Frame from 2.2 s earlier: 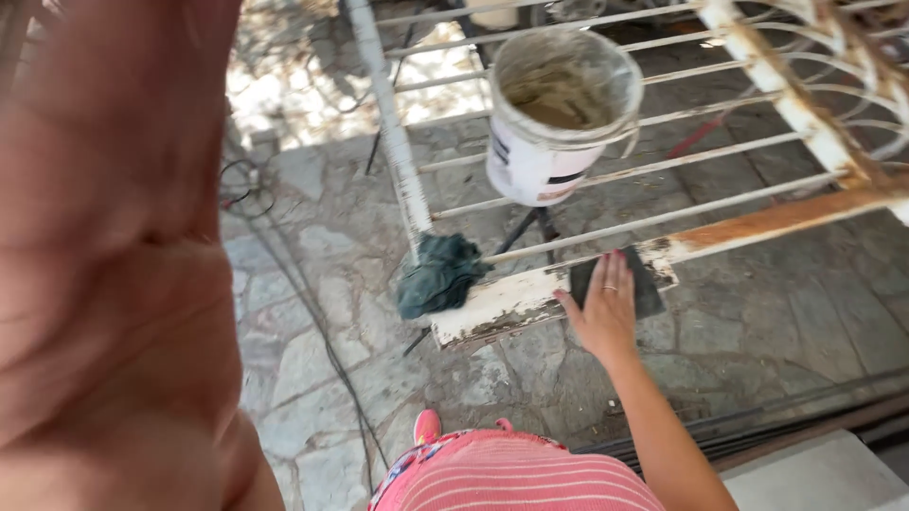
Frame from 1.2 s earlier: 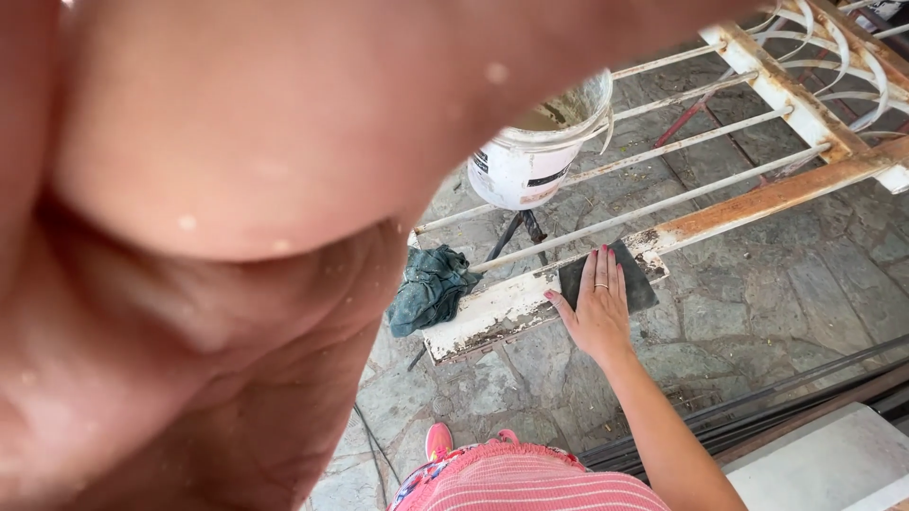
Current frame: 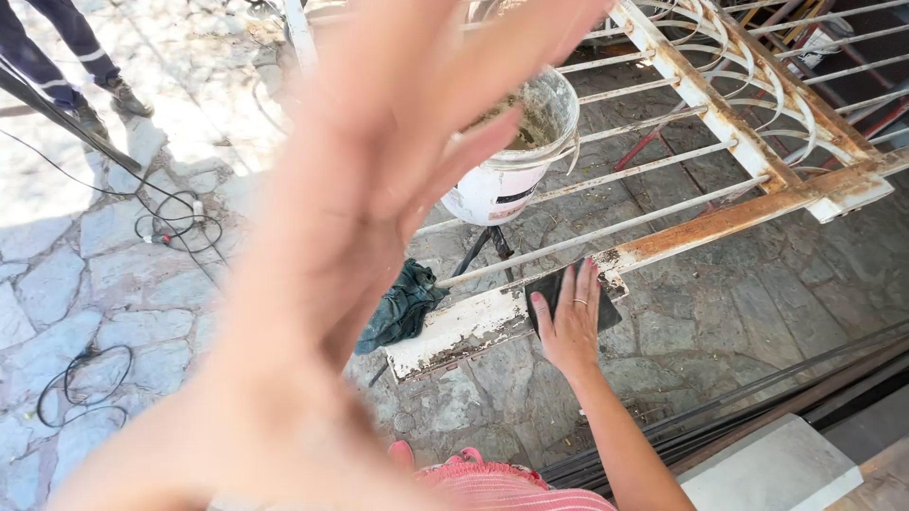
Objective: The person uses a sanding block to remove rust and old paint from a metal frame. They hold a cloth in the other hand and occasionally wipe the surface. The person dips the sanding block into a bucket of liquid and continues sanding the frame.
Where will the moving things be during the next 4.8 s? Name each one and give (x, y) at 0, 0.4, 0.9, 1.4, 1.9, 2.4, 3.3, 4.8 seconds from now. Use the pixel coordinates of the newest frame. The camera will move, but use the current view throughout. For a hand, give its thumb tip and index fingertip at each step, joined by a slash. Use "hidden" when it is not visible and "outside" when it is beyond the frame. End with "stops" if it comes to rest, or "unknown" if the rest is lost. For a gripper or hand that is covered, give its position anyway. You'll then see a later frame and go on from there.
dark gray sandpaper sheet: (572, 302) (547, 331) (573, 316) (610, 298) (568, 296) (527, 323) (592, 308) (534, 322)
dark green cloth: (399, 305) (422, 309) (425, 300) (420, 300) (416, 294) (410, 297) stops
left hand: (585, 283)/outside (445, 316)/(437, 281) (440, 305)/(434, 280) (438, 303)/(431, 279) (433, 302)/(425, 279) (425, 300)/(422, 280) stops
right hand: (535, 297)/(574, 266) (511, 321)/(544, 286) (531, 304)/(580, 274) (559, 272)/(620, 262) (521, 270)/(589, 263) (494, 293)/(554, 277) (547, 279)/(604, 269) (485, 312)/(544, 277)

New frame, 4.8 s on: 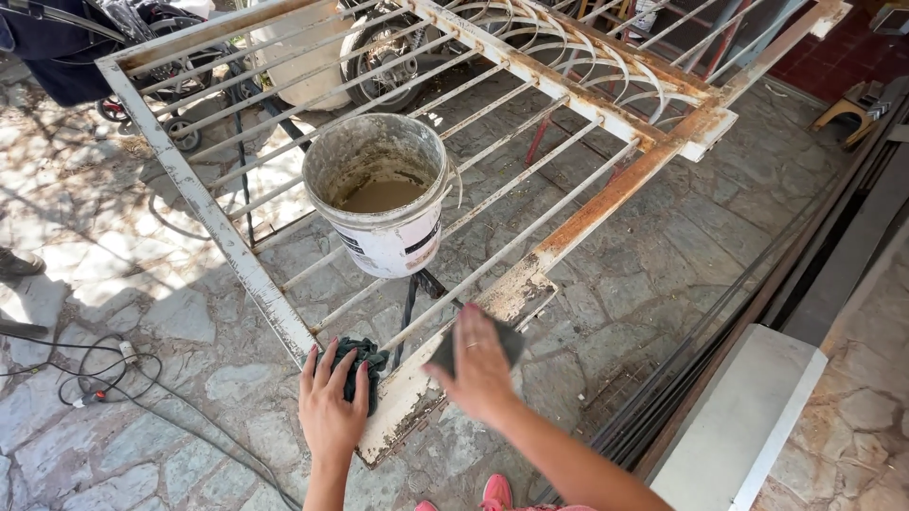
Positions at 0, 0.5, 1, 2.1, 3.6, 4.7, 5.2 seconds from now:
dark gray sandpaper sheet: (477, 348) (524, 320) (535, 311) (527, 305) (518, 323) (505, 292) (494, 316)
right hand: (428, 357)/(471, 302) (472, 318)/(515, 278) (486, 303)/(533, 274) (483, 309)/(527, 275) (476, 325)/(499, 287) (453, 292)/(495, 258) (446, 307)/(491, 269)

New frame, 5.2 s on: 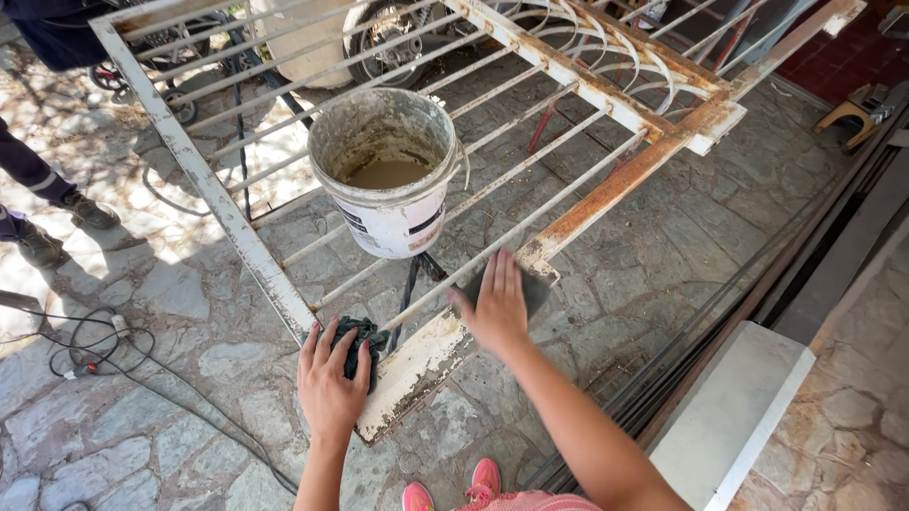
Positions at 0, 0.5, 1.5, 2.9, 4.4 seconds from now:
dark gray sandpaper sheet: (501, 294) (500, 309) (528, 293) (520, 297) (528, 280)
right hand: (453, 283)/(500, 247) (455, 305)/(496, 264) (470, 293)/(511, 262) (483, 287)/(532, 260) (471, 264)/(523, 238)

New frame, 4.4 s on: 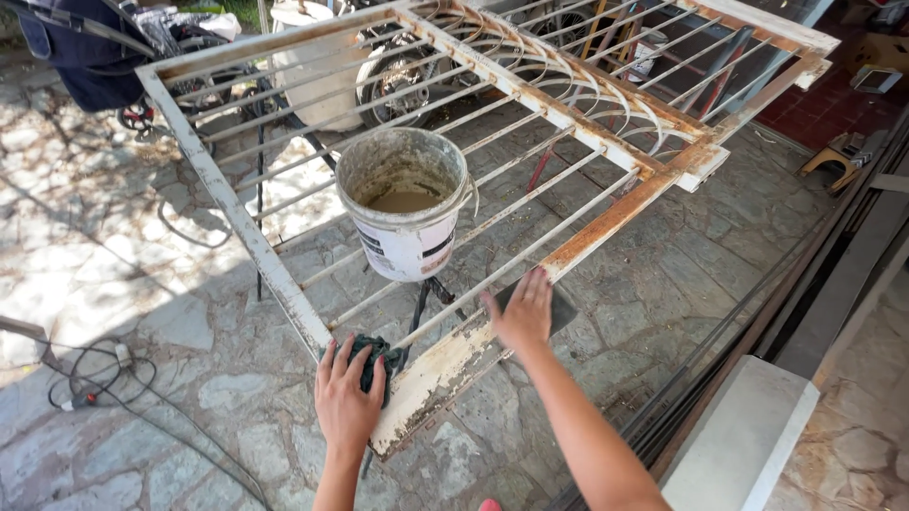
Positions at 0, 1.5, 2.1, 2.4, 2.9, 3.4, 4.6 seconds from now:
dark gray sandpaper sheet: (533, 308) (473, 356) (507, 316) (465, 357) (447, 384) (458, 366) (497, 321)
right hand: (479, 292)/(527, 270) (424, 345)/(477, 307) (454, 308)/(500, 277) (419, 344)/(469, 309) (399, 381)/(443, 332) (423, 368)/(450, 327) (451, 323)/(490, 280)

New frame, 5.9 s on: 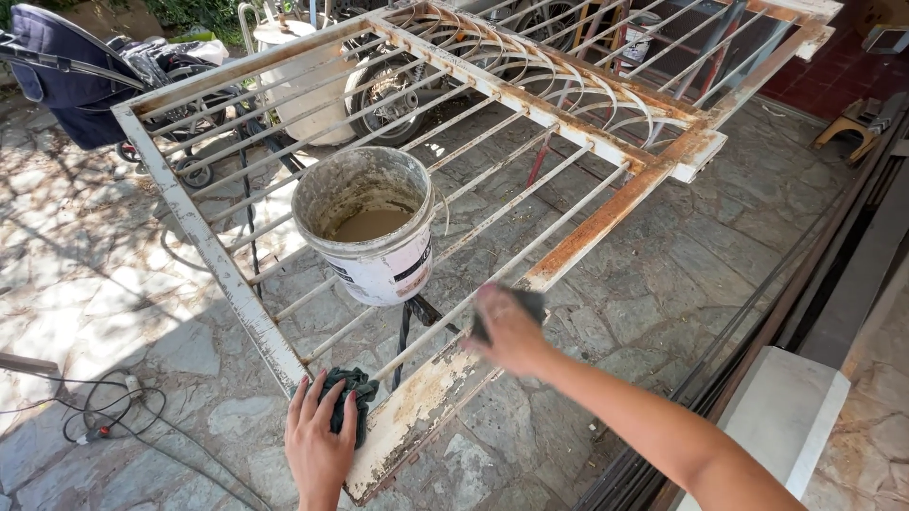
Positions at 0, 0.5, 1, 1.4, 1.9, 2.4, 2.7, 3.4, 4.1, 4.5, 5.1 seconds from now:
dark gray sandpaper sheet: (508, 315) (470, 354) (513, 339) (520, 327) (528, 318) (521, 321) (496, 342) (512, 333) (515, 327) (482, 361) (539, 302)
dark green cloth: (341, 402) (350, 390) (355, 390) (353, 388) (347, 387) (345, 384) (347, 382) (347, 381) (346, 385) (346, 386) (350, 395)
left hand: (352, 398)/(343, 383) (363, 389)/(353, 372) (367, 386)/(356, 370) (364, 385)/(354, 370) (363, 386)/(352, 369) (361, 386)/(352, 366) (363, 387)/(354, 368) (361, 386)/(351, 368) (358, 389)/(348, 373) (356, 389)/(348, 375) (370, 400)/(354, 384)
right hand: (463, 342)/(483, 296) (424, 384)/(447, 325) (455, 327)/(508, 294) (469, 311)/(520, 287) (474, 297)/(528, 278) (465, 310)/(515, 287) (440, 344)/(489, 304) (457, 317)/(509, 289) (457, 322)/(506, 291) (425, 373)/(465, 315) (481, 305)/(521, 269)

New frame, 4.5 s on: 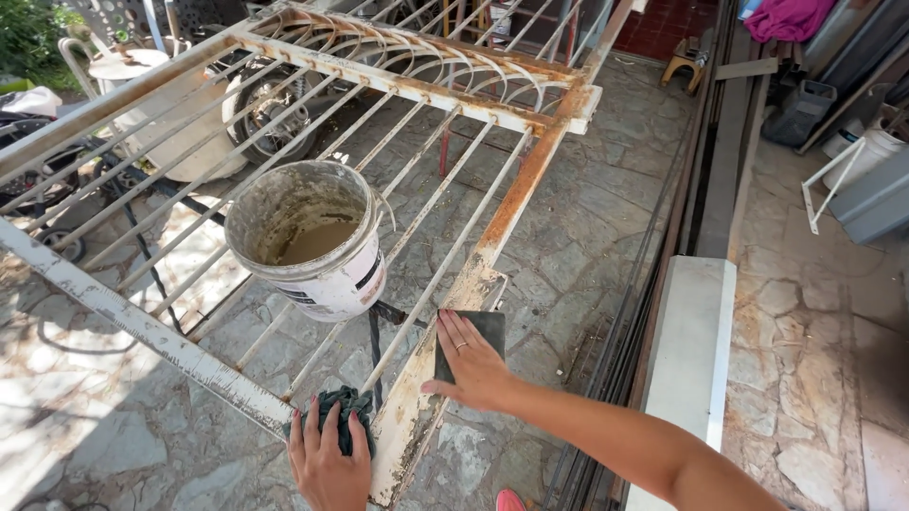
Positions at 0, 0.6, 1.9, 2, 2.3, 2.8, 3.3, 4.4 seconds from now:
dark gray sandpaper sheet: (470, 346) (505, 275) (503, 317) (502, 316) (496, 327) (485, 310) (648, 328) (711, 295)
dark green cloth: (339, 419) (348, 425) (299, 415) (305, 416) (412, 405) (397, 382) (464, 298) (410, 387)
left hand: (352, 418)/(338, 407) (371, 424)/(349, 414) (204, 463)/(207, 427) (233, 441)/(248, 393) (450, 426)/(414, 386) (426, 436)/(425, 386) (502, 309)/(491, 269) (457, 417)/(442, 363)
right hand: (420, 376)/(440, 309) (453, 295)/(478, 249) (476, 350)/(466, 311) (474, 351)/(464, 311) (469, 374)/(471, 308) (479, 345)/(469, 297) (654, 352)/(667, 328) (741, 302)/(730, 291)

